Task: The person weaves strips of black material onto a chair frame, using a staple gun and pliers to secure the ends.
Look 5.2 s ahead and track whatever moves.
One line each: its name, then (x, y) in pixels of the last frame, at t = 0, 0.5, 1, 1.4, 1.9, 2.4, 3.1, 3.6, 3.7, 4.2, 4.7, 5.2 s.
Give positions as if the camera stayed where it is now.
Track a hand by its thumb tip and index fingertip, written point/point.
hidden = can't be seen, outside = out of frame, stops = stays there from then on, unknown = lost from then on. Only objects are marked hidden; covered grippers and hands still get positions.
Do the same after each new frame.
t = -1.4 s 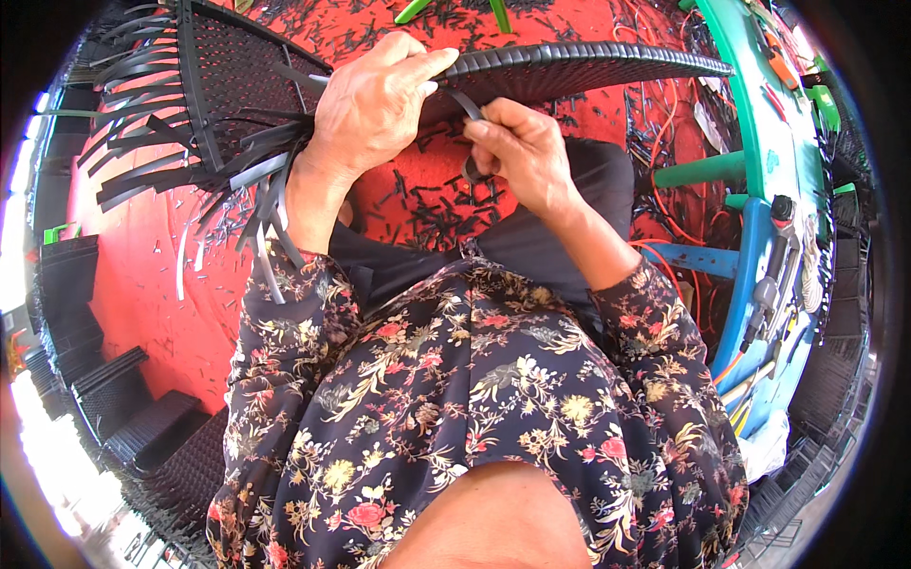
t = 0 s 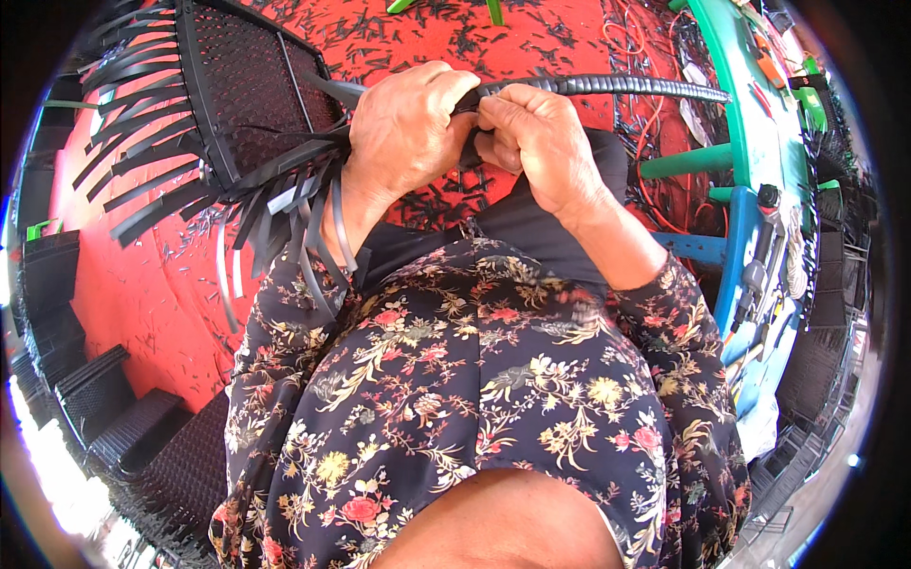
black woven chair frame: (413, 107) (453, 91) (472, 99) (439, 113) (448, 107) (479, 106) (469, 108) (453, 97) (450, 94) (409, 60) (404, 66) (385, 75)
gray pneumatic staple gun: (764, 242) (764, 242) (761, 237) (768, 230) (705, 187) (557, 181) (458, 211) (745, 201) (762, 218) (757, 258) (761, 244) (761, 244)
yellow-handled pliers: (738, 402) (738, 402) (738, 402) (738, 402) (738, 402) (738, 402) (738, 402) (738, 402) (738, 402) (738, 402) (711, 412) (689, 129)
black weaving strip: (470, 102) (472, 75) (397, 54) (437, 65) (490, 31) (529, 23) (513, 25) (441, 32) (425, 35) (298, 2) (334, 3) (381, 8)
left hand: (465, 105)/(471, 83) (470, 86)/(456, 82) (421, 75)/(408, 82) (451, 90)/(414, 98) (488, 70)/(458, 71) (528, 67)/(495, 64) (512, 57)/(492, 59) (468, 49)/(433, 53) (442, 50)/(412, 52) (316, 21)/(315, 23) (318, 8)/(313, 9) (380, 35)/(378, 8)
right hand: (481, 102)/(478, 127) (585, 104)/(577, 124) (748, 231)/(779, 242) (754, 239)/(759, 247) (701, 248)/(699, 186) (629, 218)/(627, 206) (585, 205)/(591, 204) (744, 213)/(744, 196) (744, 217)/(754, 204) (758, 259)/(774, 262) (715, 404)/(720, 402) (680, 155)/(699, 119)

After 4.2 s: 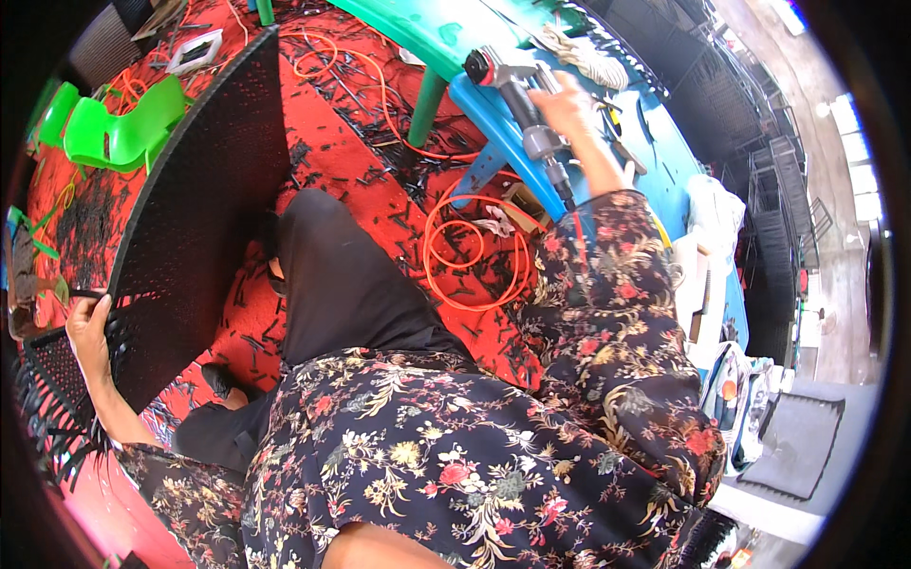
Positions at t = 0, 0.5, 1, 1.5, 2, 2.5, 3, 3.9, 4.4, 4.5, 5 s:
black woven chair frame: (171, 263) (170, 272) (150, 306) (146, 307) (141, 309) (142, 324) (144, 324) (183, 345) (199, 312) stops
gray pneumatic staple gun: (520, 102) (495, 91) stops
yellow-handled pliers: (662, 235) (650, 241) (267, 143) (110, 273) (306, 81) (623, 175) (601, 185) (385, 288) stops
black weaving strip: (85, 294) (97, 284) (113, 270) (130, 277) hidden hidden hidden hidden hidden hidden hidden
black weaving strip: hidden hidden hidden hidden hidden hidden hidden (231, 287) (248, 312) (254, 317) (232, 331)
left hand: (104, 296)/(105, 297) (96, 291)/(97, 291) (127, 285)/(111, 272) (138, 279)/(121, 264) (122, 290)/(93, 254) (88, 294)/(80, 255) (89, 299)/(72, 262) (215, 309)/(214, 306) (228, 312)/(222, 310) (229, 314)/(224, 312) (208, 323)/(184, 304)
right hand: (543, 97)/(563, 82) (652, 229)/(655, 222) (342, 132)/(326, 91) (164, 214)/(145, 194) (334, 90)/(337, 64) (586, 129)/(595, 116) (137, 288)/(108, 263) (221, 308)/(214, 302) (235, 331)/(228, 327) stops

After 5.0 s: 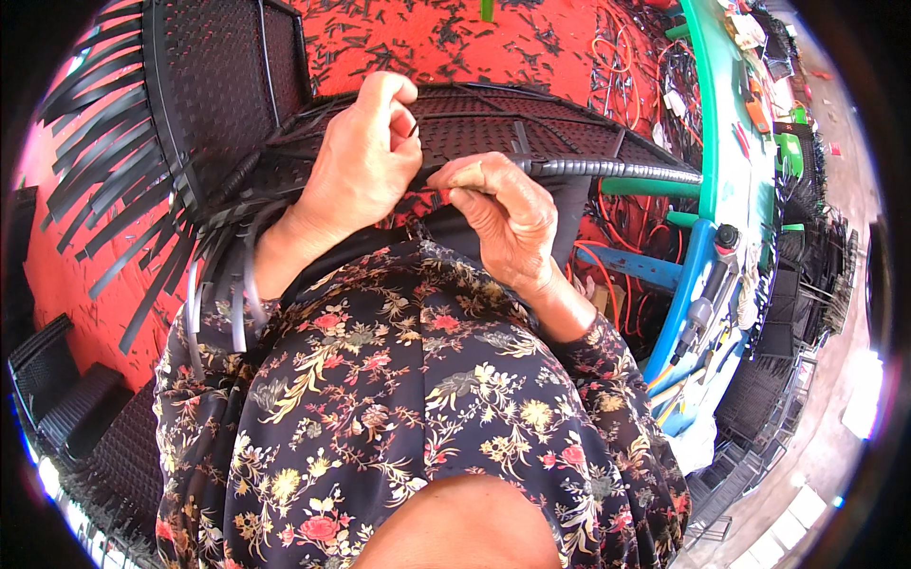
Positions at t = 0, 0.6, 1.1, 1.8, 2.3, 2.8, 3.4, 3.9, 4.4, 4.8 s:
black woven chair frame: (427, 135) (358, 137) (360, 128) (394, 118) (406, 100) (437, 71) (418, 63) (407, 62) stops
black weaving strip: (444, 191) (503, 120) (505, 111) (460, 81) (450, 68) (439, 31) (433, 43) (427, 53) (442, 78) (433, 110)
left hand: (409, 142)/(412, 101) (433, 155)/(430, 151) (441, 134)/(433, 119) (449, 138)/(443, 114) (435, 112)/(472, 85) (420, 70)/(457, 46) (402, 43)/(439, 10) (398, 40)/(437, 16) (415, 51)/(445, 22) (417, 63)/(428, 33)
right hand: (444, 192)/(448, 183) (484, 128)/(476, 154) (487, 129)/(490, 164) (423, 20)/(447, 30) (435, 37)/(434, 30) (442, 32)/(420, 29) (418, 8)/(396, 3) outside (438, 93)/(426, 118) (442, 83)/(435, 119)

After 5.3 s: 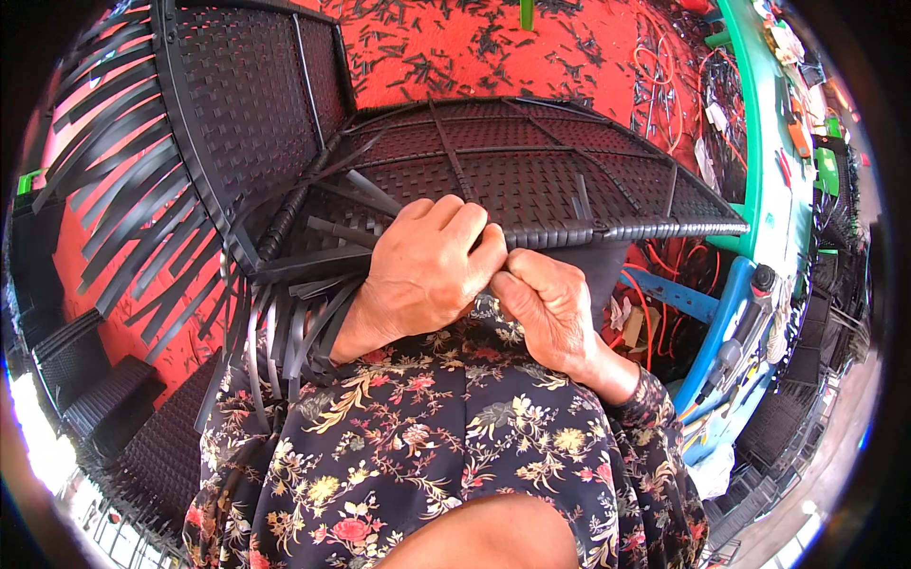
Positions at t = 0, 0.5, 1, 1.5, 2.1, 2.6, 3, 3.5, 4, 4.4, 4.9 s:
black woven chair frame: (413, 171) (420, 168) (433, 169) (443, 175) (436, 175) (444, 162) (445, 166) (458, 167) (457, 159) (543, 154) (538, 105)
black weaving strip: (498, 270) (494, 266) (482, 267) hidden hidden hidden hidden hidden hidden (481, 133) (445, 75)
left hand: (479, 258)/(494, 232) (478, 255)/(475, 251) (480, 259)/(473, 253) (470, 271)/(480, 249) (473, 268)/(477, 249) (477, 253)/(483, 237) (480, 254)/(489, 238) (472, 252)/(482, 239) (463, 230)/(470, 221) (492, 142)/(488, 145) (452, 87)/(444, 90)
right hand: (490, 285)/(510, 295) outside unknown

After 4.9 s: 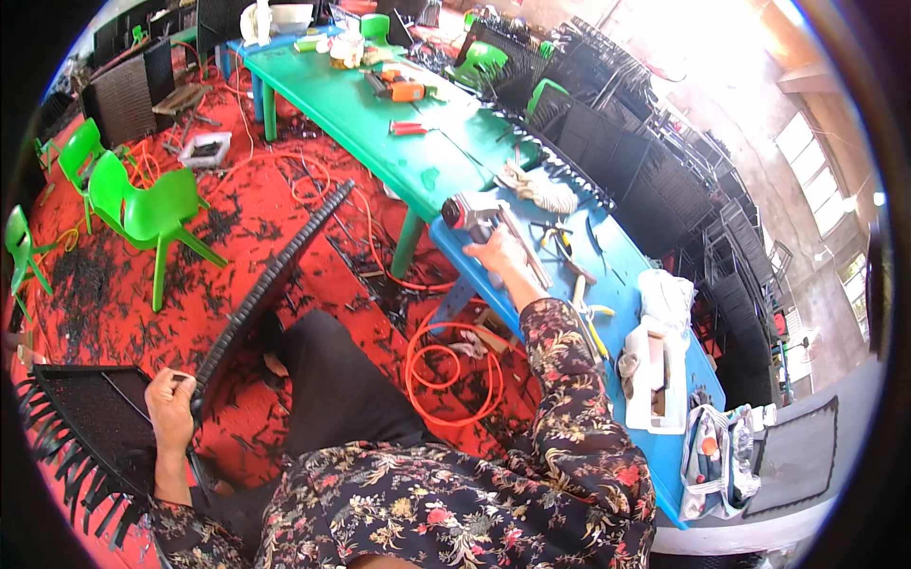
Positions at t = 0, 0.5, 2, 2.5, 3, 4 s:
black woven chair frame: (228, 341) (192, 385) (188, 378) (204, 367) (208, 362) (207, 344)
gray pneumatic staple gun: (487, 230) (499, 213) (241, 339) (253, 324) (250, 322) (490, 239)
black weaving strip: (179, 378) (184, 351) (176, 309) (190, 301) hidden hidden
left hand: (188, 381)/(187, 386) (193, 362)/(189, 365) (196, 316)/(179, 337) (203, 310)/(188, 328) (202, 307)/(192, 322) (171, 350)/(165, 357)
right hand: (470, 250)/(508, 222) (500, 236)/(514, 227) (266, 384)/(275, 379) (270, 370)/(284, 367) (263, 371)/(276, 365) (488, 250)/(497, 219)

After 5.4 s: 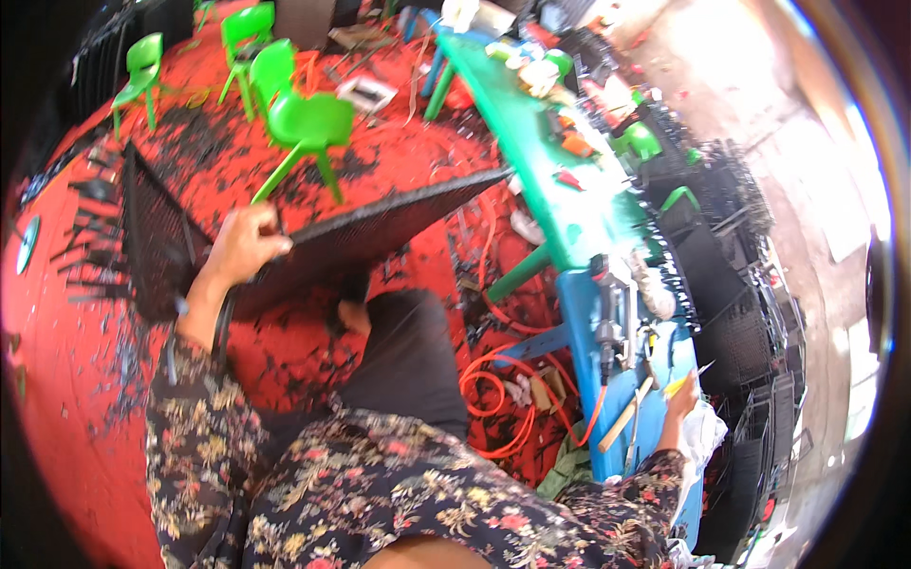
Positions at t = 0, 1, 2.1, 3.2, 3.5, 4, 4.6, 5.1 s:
black woven chair frame: (299, 263) (288, 263) (294, 261) (283, 274) (287, 275) (303, 268) (302, 287) (308, 272)
yellow-handled pliers: (683, 384) (321, 224) (645, 360) hidden hidden hidden hidden hidden
black weaving strip: hidden hidden hidden (281, 239) (302, 245) (322, 188) (307, 205) (305, 212)
left hand: (282, 245)/(265, 239) (290, 247)/(288, 220) (273, 209)/(277, 201) (263, 172)/(277, 165) (281, 190)/(282, 162) (305, 242)/(302, 229) (313, 268)/(304, 255) (308, 254)/(291, 243)
right hand: (688, 368)/(683, 374) (352, 235)/(356, 199) (634, 333)/(648, 333) (297, 238)/(284, 211) (316, 251)/(315, 235) (313, 211)/(314, 213) (311, 222)/(313, 229) (288, 171)/(298, 179)

